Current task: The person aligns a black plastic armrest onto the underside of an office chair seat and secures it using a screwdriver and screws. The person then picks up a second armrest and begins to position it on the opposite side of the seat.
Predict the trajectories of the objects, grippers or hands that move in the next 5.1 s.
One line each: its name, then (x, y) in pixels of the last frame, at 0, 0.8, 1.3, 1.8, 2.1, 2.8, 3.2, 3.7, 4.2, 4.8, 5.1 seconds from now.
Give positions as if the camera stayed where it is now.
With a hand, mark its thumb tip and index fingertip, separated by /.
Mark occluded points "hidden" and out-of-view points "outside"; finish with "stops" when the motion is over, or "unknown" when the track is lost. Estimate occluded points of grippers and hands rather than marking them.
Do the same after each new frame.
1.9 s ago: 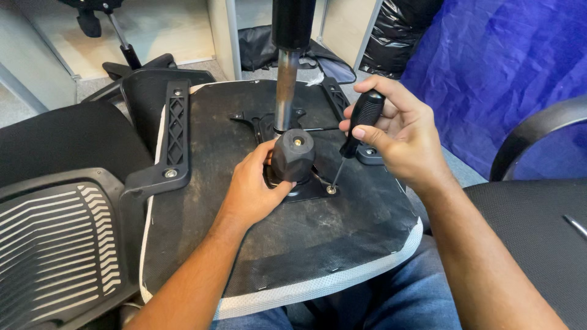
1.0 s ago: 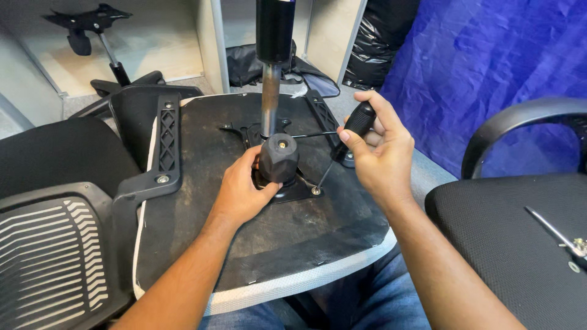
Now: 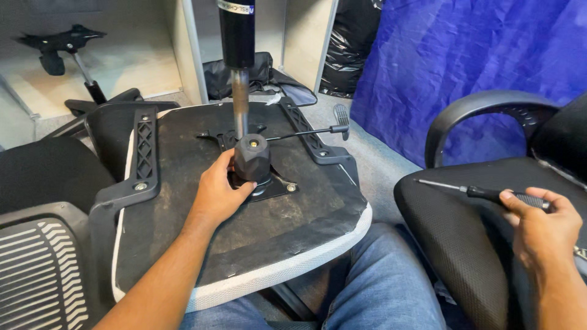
black-handled screwdriver: (486, 194) (468, 198) (481, 216) stops
white-edged chair seat with armrests and gas column: (243, 188) (243, 188) (245, 184) (249, 182) (250, 169) (248, 160) (235, 157) (223, 155) (226, 161) (226, 163) (224, 166)
left hand: (253, 184)/(240, 150) (189, 192)/(190, 166) (150, 197)/(125, 175) (155, 191)/(131, 172) (161, 182)/(134, 163) (171, 184)/(132, 172) (179, 198)/(139, 199) (235, 236)/(196, 224) (297, 242)/(271, 215) (318, 260)/(312, 231) (284, 239)/(283, 210)
right hand: (508, 194)/(529, 187) (450, 195)/(461, 189) (291, 270)/(302, 210) (299, 261)/(305, 205) (302, 240)/(305, 189) (323, 211)/(310, 171) (312, 194)/(306, 171) (292, 201)/(292, 178) (267, 197)/(285, 184) (276, 181)/(295, 164) (291, 172)/(301, 152)

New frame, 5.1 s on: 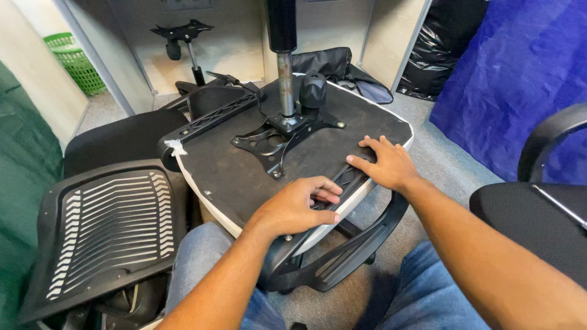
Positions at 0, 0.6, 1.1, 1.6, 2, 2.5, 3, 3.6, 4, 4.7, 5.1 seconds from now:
white-edged chair seat with armrests and gas column: (289, 147) (290, 157) (298, 164) (302, 162) (300, 160) (297, 157) (300, 159) (297, 171) (304, 183) (306, 183) (309, 188)
left hand: (335, 220)/(338, 194) (331, 246)/(336, 217) (222, 204)/(201, 170) (214, 205)/(188, 194) (210, 209)/(189, 208) (219, 216)/(193, 218) (220, 217)/(188, 216) (209, 234)/(183, 237) (208, 238)/(181, 237) (208, 240)/(175, 237) (207, 230)/(178, 219)
right hand: (351, 161)/(363, 144) (374, 145)/(382, 133) (366, 166)/(385, 132) (374, 159)/(390, 141) (373, 186)/(396, 155) (373, 169)/(389, 138) (382, 185)/(399, 149) (386, 203)/(404, 163) (396, 219)/(415, 179) (409, 215)/(432, 194) (496, 209)/(504, 206)

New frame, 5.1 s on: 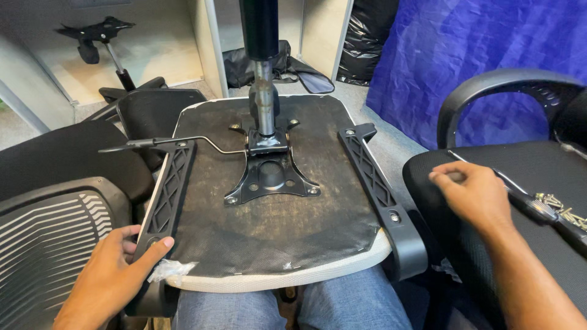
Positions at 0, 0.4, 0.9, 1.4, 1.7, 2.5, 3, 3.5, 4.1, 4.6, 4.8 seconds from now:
left hand: (169, 242)/(134, 236) (223, 245)/(214, 214) (400, 240)/(404, 213) (504, 252)/(512, 226) (494, 273)/(503, 249) stops
right hand: (434, 178)/(440, 174) (543, 199)/(554, 199) (577, 242)/(574, 232) (557, 239)/(576, 221) (554, 227)/(567, 223) (570, 222)/(572, 221) (565, 229)/(568, 228) (563, 231)/(569, 227) (572, 226)/(576, 224) outside (582, 240)/(585, 225)

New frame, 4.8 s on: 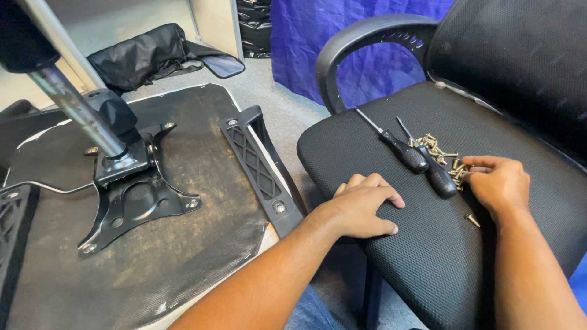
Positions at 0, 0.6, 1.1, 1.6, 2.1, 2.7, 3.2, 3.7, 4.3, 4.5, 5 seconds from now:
small brass screw: hidden hidden (440, 160) (412, 141) (320, 160) (194, 186) (114, 216) (92, 230) (83, 227) (85, 229) (87, 229)
small metal washer: hidden hidden hidden hidden hidden hidden (166, 188) (158, 196) (86, 223) stops
left hand: (393, 233)/(401, 207) (392, 236)/(400, 206) (393, 236)/(401, 208) (384, 189)/(383, 172) (317, 175)/(312, 164) (191, 185)/(192, 184) (105, 217)/(109, 208) (82, 232)/(78, 223) (71, 231)/(73, 224) (75, 230)/(76, 221) (77, 231)/(81, 222)
right hand: (467, 174)/(468, 160) (459, 172)/(462, 167) (441, 164)/(446, 154) (426, 128)/(419, 129) (327, 153)/(320, 157) (192, 180)/(187, 185) (172, 180)/(164, 187) (158, 193)/(155, 194) (88, 223)/(86, 223) stops

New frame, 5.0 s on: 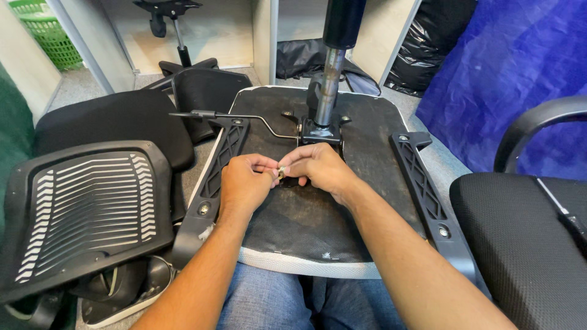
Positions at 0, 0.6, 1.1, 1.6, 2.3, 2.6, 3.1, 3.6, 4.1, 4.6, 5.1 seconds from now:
black-handled screwdriver: (569, 222) (569, 222) (569, 222) (569, 222) (569, 222) (569, 222) (569, 222) (572, 224) (556, 223) (560, 200) (500, 136)
left hand: (273, 171)/(276, 166) (275, 171)/(275, 165) (276, 171)/(275, 164) (274, 171)/(274, 165) (282, 173)/(278, 167) (285, 177)/(278, 170) (280, 181)/(278, 172) stops
right hand: (288, 170)/(282, 169) (289, 172)/(286, 171) (289, 174)/(285, 173) (287, 176)/(282, 173) (285, 174)/(283, 173) (290, 174)/(286, 170) (448, 173)/(446, 166) (568, 235)/outside (539, 230)/(569, 225) (569, 204)/(586, 203) (514, 144)/(561, 142)

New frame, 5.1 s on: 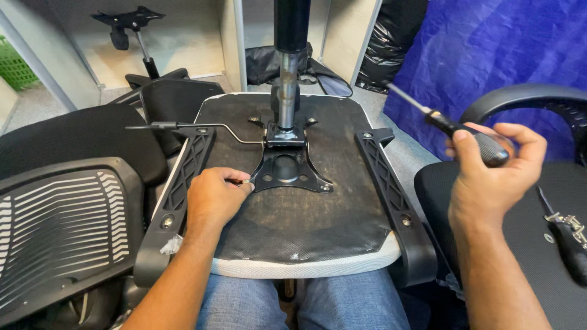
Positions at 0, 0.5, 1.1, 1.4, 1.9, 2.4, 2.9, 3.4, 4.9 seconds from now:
black-handled screwdriver: (447, 126) (276, 135) (240, 125) (225, 118) (220, 115) (208, 113) (200, 110) (200, 114) (211, 120)
right hand: (461, 133)/(500, 127) (300, 118)/(316, 82) (266, 90)/(261, 48) (234, 85)/(231, 51) (225, 75)/(218, 51) (214, 82)/(198, 50) (217, 96)/(191, 46) (204, 99)/(181, 63) (202, 97)/(186, 76)

